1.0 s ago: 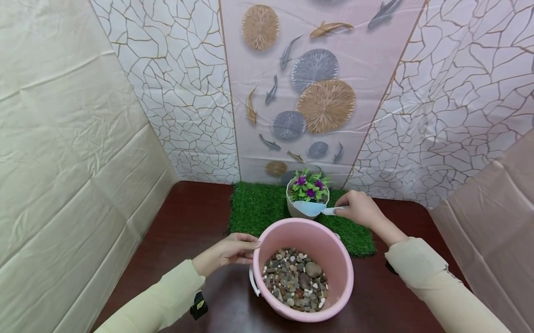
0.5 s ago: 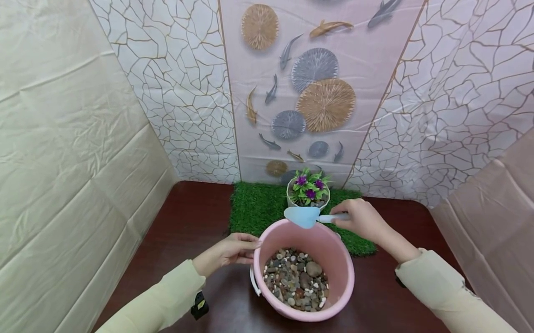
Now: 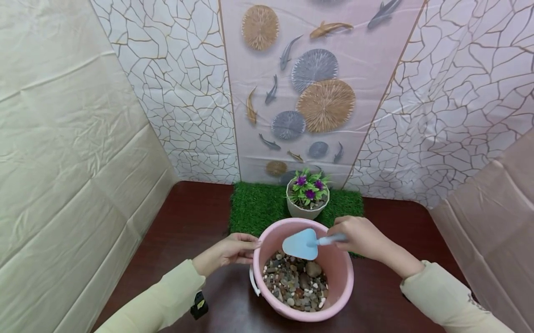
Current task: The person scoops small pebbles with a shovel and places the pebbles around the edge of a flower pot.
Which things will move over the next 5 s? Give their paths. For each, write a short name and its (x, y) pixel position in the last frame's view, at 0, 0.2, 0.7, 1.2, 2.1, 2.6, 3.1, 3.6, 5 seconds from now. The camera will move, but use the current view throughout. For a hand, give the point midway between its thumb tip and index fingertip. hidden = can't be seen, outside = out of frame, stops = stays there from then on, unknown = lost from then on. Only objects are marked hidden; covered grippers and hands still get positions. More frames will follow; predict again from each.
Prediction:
light blue shovel: (315, 243) (315, 252) (316, 264) (304, 274) (298, 264) (303, 253) (306, 243) (310, 234) (348, 216)
right hand: (336, 239) (335, 247) (331, 262) (319, 268) (320, 258) (326, 248) (330, 239) (333, 231) (367, 216)

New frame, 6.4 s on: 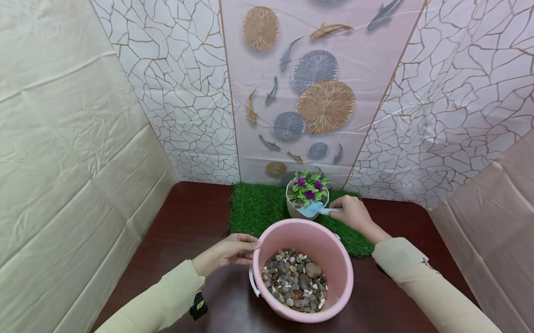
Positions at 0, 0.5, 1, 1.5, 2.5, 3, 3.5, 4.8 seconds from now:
light blue shovel: (321, 210) (315, 207) (313, 205) (316, 209) (318, 231) (315, 251) (301, 267) (296, 262)
right hand: (334, 211) (327, 209) (325, 204) (329, 208) (341, 230) (334, 247) (321, 262) (318, 255)

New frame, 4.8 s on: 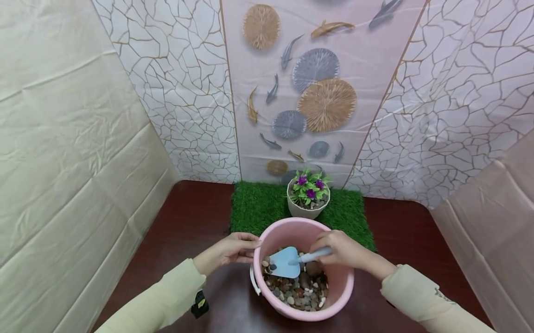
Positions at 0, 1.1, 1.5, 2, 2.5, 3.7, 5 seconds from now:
light blue shovel: (297, 261) (313, 231) (323, 221) (330, 212) (344, 215) (324, 212) (312, 203)
right hand: (319, 254) (336, 230) (346, 220) (352, 212) (365, 216) (341, 212) (325, 201)

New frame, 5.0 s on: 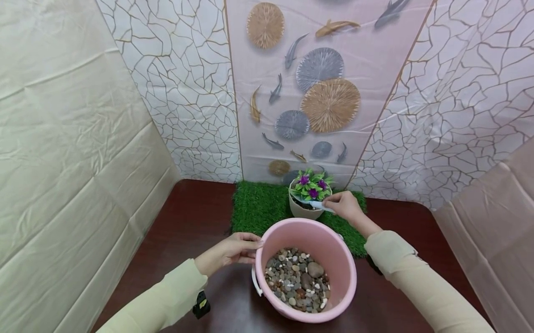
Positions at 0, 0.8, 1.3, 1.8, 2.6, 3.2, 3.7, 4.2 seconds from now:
light blue shovel: (315, 203) (318, 209) (315, 213) (327, 218) (356, 233) (361, 234) (362, 238) (357, 241)
left hand: (269, 243) (269, 243) (270, 243) (268, 243) (251, 238) (230, 229) (219, 228) (216, 227)
right hand: (328, 202) (331, 207) (335, 211) (348, 216) (374, 234) (377, 239) (371, 245) (365, 248)

